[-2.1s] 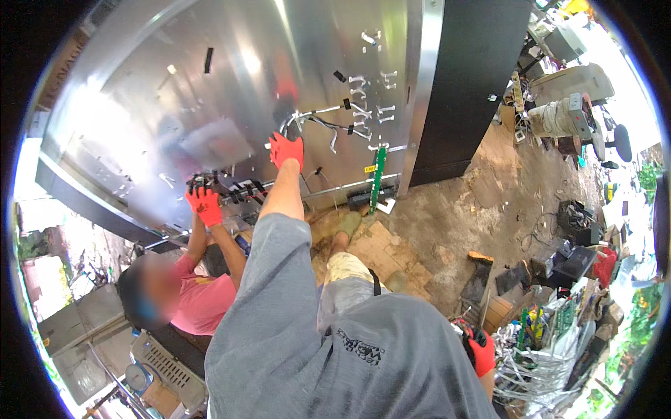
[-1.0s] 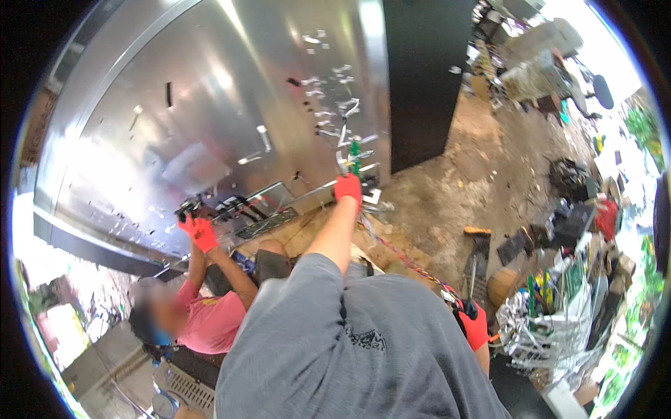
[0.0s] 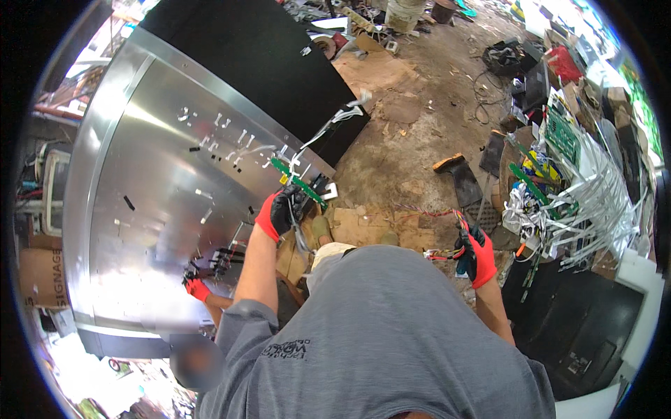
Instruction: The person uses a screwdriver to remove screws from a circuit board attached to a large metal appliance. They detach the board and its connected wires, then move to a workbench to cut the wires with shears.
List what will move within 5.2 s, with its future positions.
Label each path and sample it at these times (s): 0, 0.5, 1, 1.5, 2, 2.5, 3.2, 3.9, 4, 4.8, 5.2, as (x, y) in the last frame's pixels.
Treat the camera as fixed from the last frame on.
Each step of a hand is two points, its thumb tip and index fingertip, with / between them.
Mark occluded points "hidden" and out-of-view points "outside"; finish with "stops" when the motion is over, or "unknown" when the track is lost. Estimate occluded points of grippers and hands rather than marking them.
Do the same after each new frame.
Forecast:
long screwdriver with dark green handle: (474, 230) (369, 202) (418, 219) (465, 150) (497, 128) (481, 154) (444, 177) (442, 178) (440, 177) (439, 181) (435, 192)
red, yellow and black wire bundle: (446, 233) (366, 188) (394, 200) (390, 148) (452, 122) (444, 140) (416, 171) (429, 172) (431, 172) (430, 177) (426, 191)
gray and white cable bundle: (298, 162) (355, 179) (395, 144) (427, 130) (422, 122) (425, 129) (400, 142) (403, 154) (405, 153) (413, 165) (400, 176)
left hand: (292, 186)/(299, 186) (359, 175)/(372, 177) (389, 152)/(399, 153) (416, 135)/(418, 141) (392, 144)/(395, 145) (418, 131)/(433, 138) (399, 154)/(413, 148) (413, 162)/(428, 161) (415, 163)/(430, 162) (404, 179)/(412, 175) (390, 193)/(393, 180)
right hand: (465, 233)/(462, 230) (379, 219)/(380, 195) (419, 235)/(422, 219) (455, 171)/(466, 137) (482, 135)/(481, 129) (463, 171)/(465, 155) (432, 201)/(422, 192) (432, 197)/(424, 198) (431, 198)/(423, 200) (427, 199)/(424, 197) (421, 197)/(418, 196)

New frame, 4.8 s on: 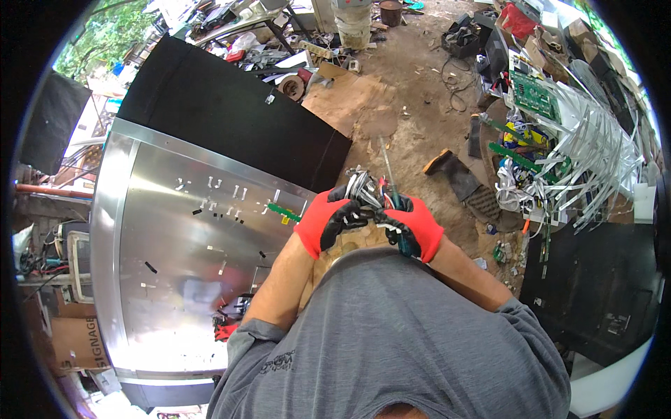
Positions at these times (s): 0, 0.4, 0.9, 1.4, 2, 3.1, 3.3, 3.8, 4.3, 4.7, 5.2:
long screwdriver with dark green handle: (393, 191) (395, 202) (382, 216) (359, 255) (325, 226) (400, 152) (408, 161) (413, 193) (432, 210) (446, 189) (504, 142)
red, yellow and black wire bundle: (382, 191) (386, 204) (386, 208) (365, 239) (311, 245) (262, 195) (262, 203) (263, 225) (288, 240) (294, 227) (299, 199)
gray and white cable bundle: (360, 185) (358, 197) (370, 221) (358, 242) (301, 241) (163, 201) (157, 210) (156, 231) (148, 260) (152, 261) (211, 268)
left hand: (354, 201)/(363, 194) (352, 215)/(354, 203) (376, 244)/(381, 222) (357, 250)/(372, 249) (298, 258)/(306, 253) (146, 224)/(152, 224) (137, 231)/(142, 229) (134, 250)/(139, 249) (130, 267)/(133, 265) (137, 274)/(139, 272) (197, 282)/(203, 279)
right hand: (385, 211)/(384, 209) (383, 210)/(380, 211) (373, 234)/(373, 226) (368, 273)/(369, 259) (337, 252)/(330, 224) (398, 168)/(403, 160) (408, 170)/(414, 161) (420, 200)/(417, 202) (445, 226)/(438, 223) (446, 200)/(441, 203) (512, 135)/(507, 117)

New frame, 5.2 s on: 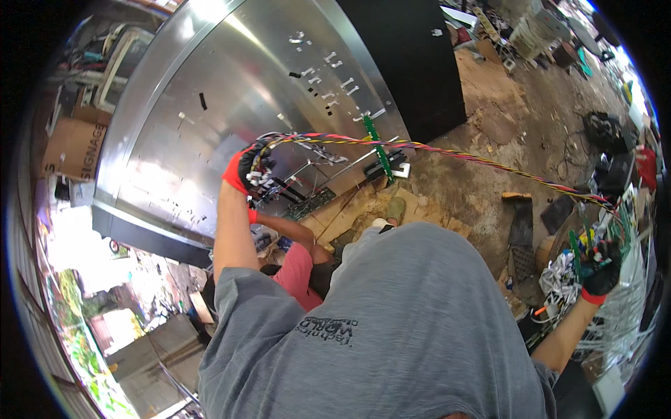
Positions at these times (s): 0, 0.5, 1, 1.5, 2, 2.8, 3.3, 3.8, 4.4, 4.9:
long screwdriver with dark green handle: (593, 251) (591, 221) (584, 182) (528, 160) (449, 181) (399, 238) (395, 235) (398, 233) (530, 167) (498, 173)
red, yellow and black wire bundle: (451, 153) (500, 158) (537, 164) (466, 158) (402, 208) (379, 262) (366, 252) (357, 252) (443, 205) (452, 191)
gray and white cable bundle: (281, 140) (276, 169) (284, 191) (302, 196) (324, 214) (333, 263) (337, 265) (320, 287) (313, 315) (323, 299)
left hand: (255, 146)/(263, 146) (270, 177)/(277, 170) (286, 196)/(295, 187) (316, 207)/(316, 190) (345, 223)/(339, 203) (353, 273)/(355, 250) (351, 274)/(353, 261) (327, 293)/(326, 286) (316, 322)/(315, 324) (335, 306)/(336, 304)

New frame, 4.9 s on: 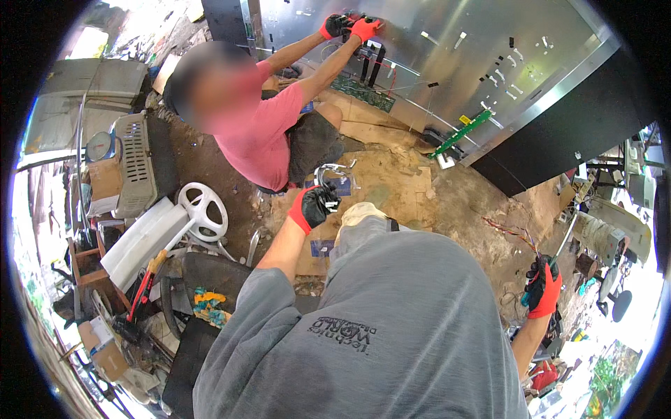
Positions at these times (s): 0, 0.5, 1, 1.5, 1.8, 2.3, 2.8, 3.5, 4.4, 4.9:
long screwdriver with dark green handle: (553, 264) (531, 233) (467, 206) (462, 198) (462, 198) (472, 193) (459, 189) (500, 221) (561, 284) (554, 312)
red, yellow and black wire bundle: (519, 234) (477, 203) (441, 202) (441, 197) (445, 200) (441, 194) (443, 185) (459, 207) (514, 247) (525, 256)
gray and white cable bundle: (325, 171) (400, 176) (429, 178) (427, 177) (435, 180) (416, 165) (429, 161) (425, 170) (380, 154) (377, 171)
left hand: (327, 188)/(332, 188) (409, 182)/(419, 198) (443, 187)/(453, 197) (436, 196)/(452, 196) (444, 188)/(459, 194) (437, 178)/(449, 188) (450, 179)/(452, 182) (429, 166)/(439, 172) (384, 172)/(389, 164) (377, 168)/(389, 175)
right hand: (545, 261)/(540, 262) (518, 241)/(516, 234) (460, 226)/(459, 211) (460, 226)/(457, 193) (455, 223)/(457, 194) (464, 220)/(467, 192) (456, 220)/(463, 193) (489, 247)/(489, 227) (545, 294)/(547, 284) (549, 308)/(556, 299)

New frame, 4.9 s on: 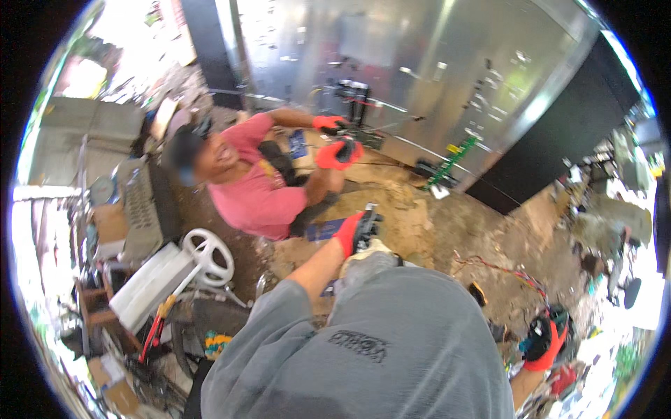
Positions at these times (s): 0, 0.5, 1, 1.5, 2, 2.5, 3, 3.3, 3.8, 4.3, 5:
long screwdriver with dark green handle: (554, 323) (547, 332) (531, 352) (512, 406) hidden hidden outside hidden hidden hidden hidden
red, yellow and black wire bundle: (519, 275) (502, 276) (490, 292) (522, 369) outside outside (563, 404) (617, 347) hidden hidden (645, 250)
gray and white cable bundle: (369, 215) (394, 214) (394, 187) (395, 152) (478, 218) (523, 239) (562, 241) (580, 241) (601, 222) (609, 204) (612, 214)
left hand: (369, 212)/(381, 218) (390, 239)/(393, 239) (368, 175)/(361, 175) (380, 162)/(378, 158) (444, 204)/(442, 202) (521, 231)/(520, 231) (557, 233)/(555, 232) (578, 230)/(576, 230) (599, 221)/(597, 222) (609, 206)/(607, 206) (613, 220)/(611, 218)
right hand: (547, 320)/(554, 310) (540, 332)/(545, 326) (518, 352)/(527, 345) (497, 403)/(503, 397) unknown

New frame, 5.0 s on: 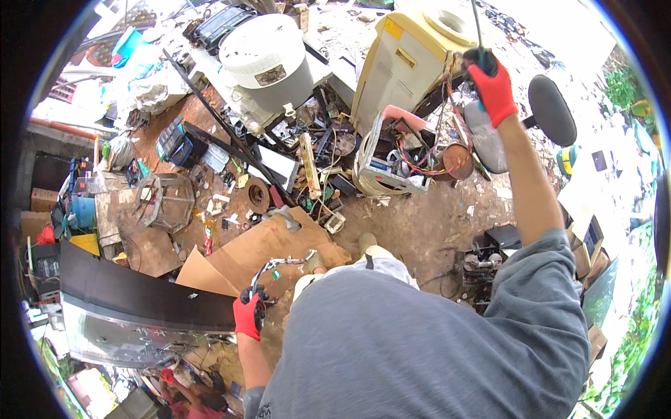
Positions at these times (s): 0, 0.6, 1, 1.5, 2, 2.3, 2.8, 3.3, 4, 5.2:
long screwdriver with dark green handle: (481, 50) (377, 161) (387, 161) (382, 179) (317, 246) (248, 296) (240, 364) (298, 411) outside outside
red, yellow and black wire bundle: (446, 136) (414, 144) (409, 148) (409, 148) (409, 148) hidden hidden hidden hidden hidden
gray and white cable bundle: (268, 265) (271, 280) (275, 282) (268, 286) (241, 288) (226, 333) (240, 402) outside outside outside
left hand: (260, 294)/(261, 289) (265, 316)/(266, 312) (269, 315)/(270, 310) (267, 315)/(269, 310) (254, 321)/(255, 314) (247, 342)/(247, 330) (234, 391)/(231, 384) outside/(294, 417) outside outside
right hand: (469, 66)/(468, 58) (378, 169)/(383, 155) (384, 166)/(386, 160) (386, 189)/(386, 176) (321, 257)/(315, 257) (252, 308)/(245, 301) (252, 364)/(245, 367) (293, 406)/outside outside outside

